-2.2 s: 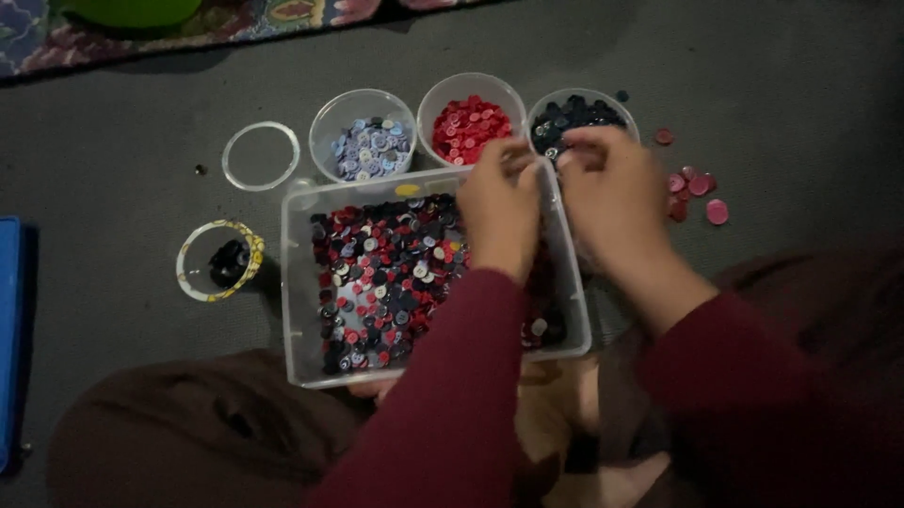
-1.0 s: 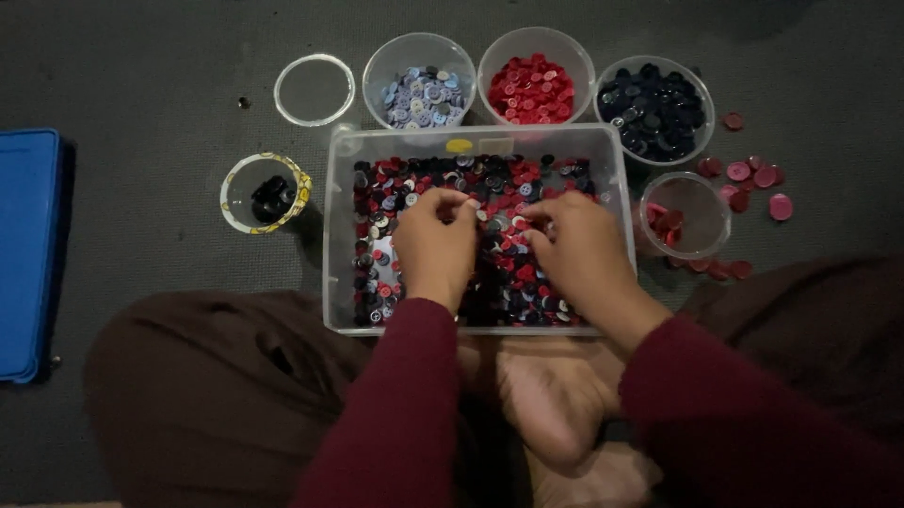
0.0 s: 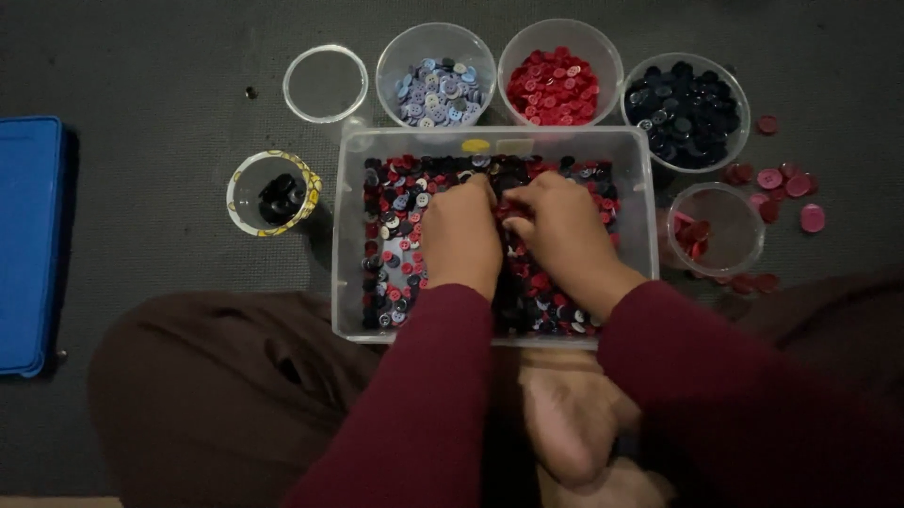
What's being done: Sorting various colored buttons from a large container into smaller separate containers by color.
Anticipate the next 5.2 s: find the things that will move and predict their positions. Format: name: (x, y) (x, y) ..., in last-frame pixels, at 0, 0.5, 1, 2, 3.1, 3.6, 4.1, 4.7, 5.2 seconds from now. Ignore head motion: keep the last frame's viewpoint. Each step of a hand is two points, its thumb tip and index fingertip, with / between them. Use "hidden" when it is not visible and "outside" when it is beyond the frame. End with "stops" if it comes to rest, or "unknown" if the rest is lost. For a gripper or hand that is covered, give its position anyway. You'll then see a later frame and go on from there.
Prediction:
left hand: (474, 214)/(485, 209) (477, 221)/(496, 218) (495, 210)/(495, 214) (508, 221)/(508, 215) (563, 108)/(553, 101) (515, 196)/(514, 192) (525, 139)/(502, 124) (486, 218)/(483, 205) (516, 218)/(513, 205)
right hand: (514, 223)/(508, 200) (505, 220)/(516, 218) (573, 87)/(570, 77) (561, 213)/(570, 191) (614, 128)/(602, 96) (565, 254)/(539, 251) (569, 249)/(551, 235) (559, 215)/(538, 211) (551, 191)/(551, 179)

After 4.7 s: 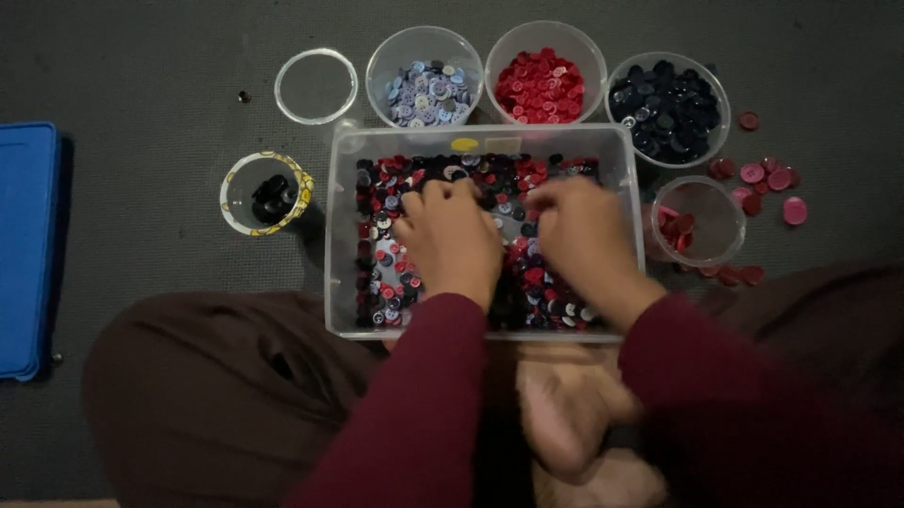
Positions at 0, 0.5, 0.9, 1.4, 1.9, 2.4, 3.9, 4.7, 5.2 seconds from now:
left hand: (480, 215)/(477, 202) (509, 215)/(506, 202) (509, 195)/(517, 180) (515, 194)/(512, 190) (513, 163)/(502, 169) (481, 224)/(475, 215) (489, 231)/(492, 225) (509, 139)/(505, 132) (498, 255)/(490, 247)
right hand: (552, 212)/(532, 208) (544, 188)/(544, 176) (535, 192)/(550, 193) (581, 88)/(578, 63) (551, 271)/(541, 274) (582, 243)/(549, 210) (550, 227)/(549, 220) (542, 244)/(541, 221) (532, 273)/(535, 262)

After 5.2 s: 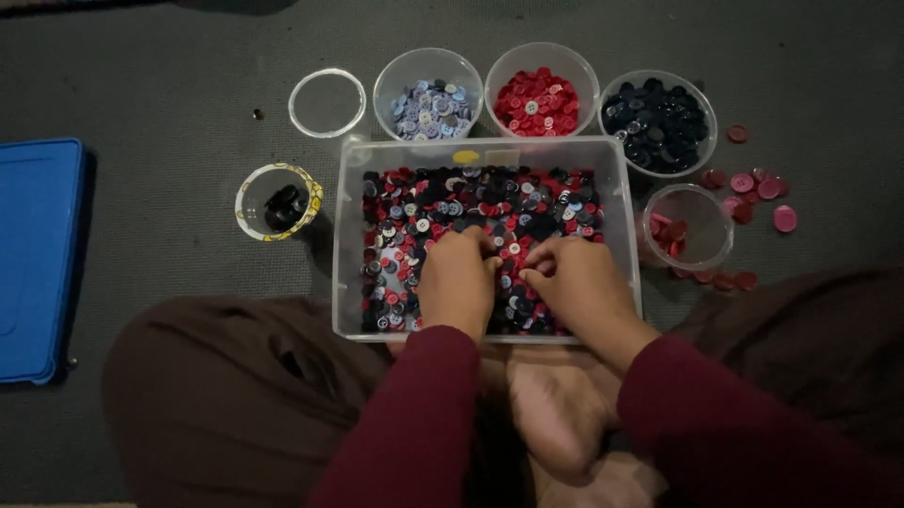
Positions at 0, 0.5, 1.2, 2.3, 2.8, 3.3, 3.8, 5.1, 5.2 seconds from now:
left hand: (496, 263)/(490, 255) (501, 247)/(493, 235) (488, 258)/(488, 248) (516, 183)/(507, 176) (526, 291)/(523, 281) (518, 273)/(520, 265) (522, 259)/(516, 238) (527, 197)/(499, 172) (531, 143)/(499, 125)
right hand: (530, 280)/(533, 270) (535, 265)/(533, 259) (546, 257)/(543, 245) (575, 197)/(567, 207) (651, 119)/(676, 112) (534, 270)/(536, 238) (539, 271)/(539, 263) (545, 162)/(542, 156) (545, 201)/(543, 189)

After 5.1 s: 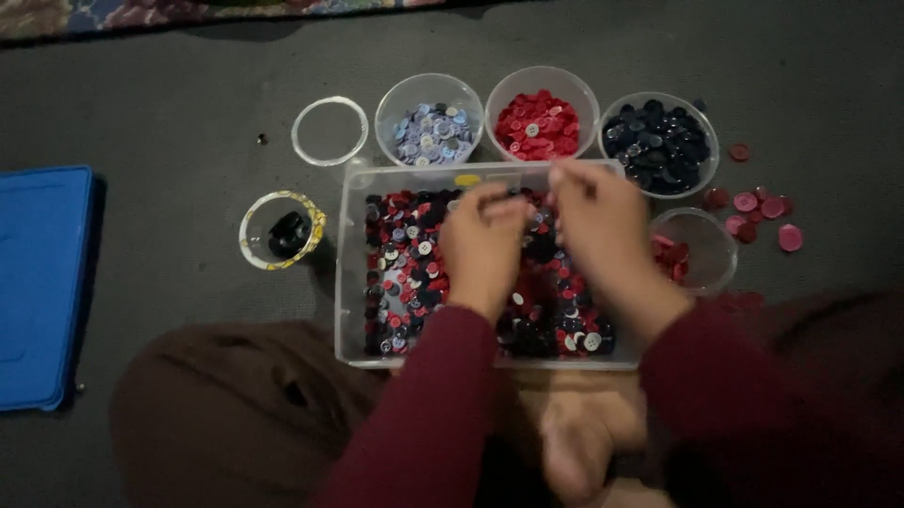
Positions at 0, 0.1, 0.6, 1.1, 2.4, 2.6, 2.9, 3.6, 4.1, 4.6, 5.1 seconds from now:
left hand: (533, 214)/(506, 190) (538, 162)/(506, 144) (521, 293)/(503, 270) (512, 270)/(510, 259) (484, 280)/(495, 280) (480, 276)/(487, 278) (503, 287)/(502, 280) (511, 303)/(501, 290) (498, 294)/(490, 291) (501, 283)/(499, 291) (511, 276)/(518, 280)
right hand: (552, 180)/(549, 174) (552, 219)/(550, 207) (536, 304)/(537, 279) (554, 277)/(552, 273) (528, 301)/(527, 287) (525, 303)/(528, 288) (524, 284)/(525, 271) (557, 209)/(558, 208) (560, 200)/(569, 176) (520, 297)/(513, 275) (550, 275)/(548, 266)

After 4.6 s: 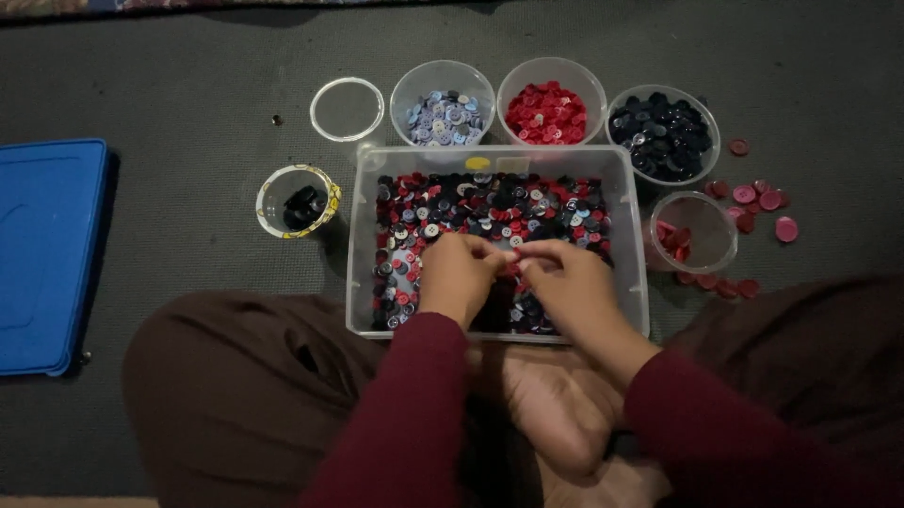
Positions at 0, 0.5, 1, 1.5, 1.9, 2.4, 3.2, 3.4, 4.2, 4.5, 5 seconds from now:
left hand: (504, 258)/(502, 265) (514, 251)/(520, 256) (523, 192)/(518, 197) (483, 267)/(486, 261) (480, 270)/(489, 271) (511, 245)/(507, 244) (470, 253)/(458, 231) (478, 251)/(437, 217) (504, 219)/(488, 195) (478, 239)/(469, 225) (508, 239)/(501, 230)
right hand: (522, 272)/(515, 251) (551, 249)/(550, 242) (558, 275)/(556, 281) (520, 278)/(514, 258) (519, 283)/(514, 273) (541, 237)/(538, 219) (547, 263)/(552, 225) (513, 281)/(500, 238) (536, 228)/(547, 201) (556, 253)/(559, 218) (543, 262)/(542, 247)

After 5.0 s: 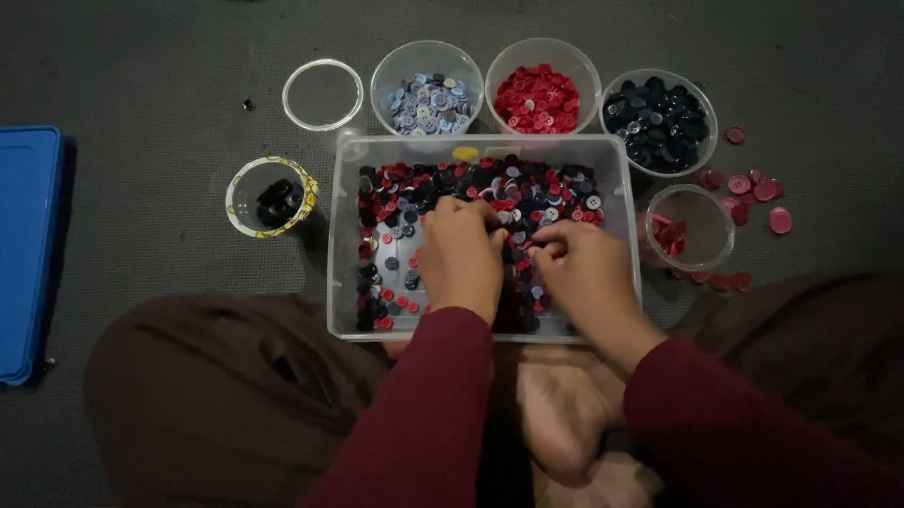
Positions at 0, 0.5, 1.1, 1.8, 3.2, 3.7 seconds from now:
left hand: (502, 237)/(495, 227) (489, 224)/(491, 212) (487, 249)/(492, 242) (502, 148)/(498, 144) (476, 233)/(472, 226) (475, 230)/(474, 231)
right hand: (539, 260)/(537, 245) (514, 250)/(515, 238) (541, 201)/(540, 205) (511, 216)/(519, 205) (538, 157)/(542, 128) (505, 236)/(507, 229)

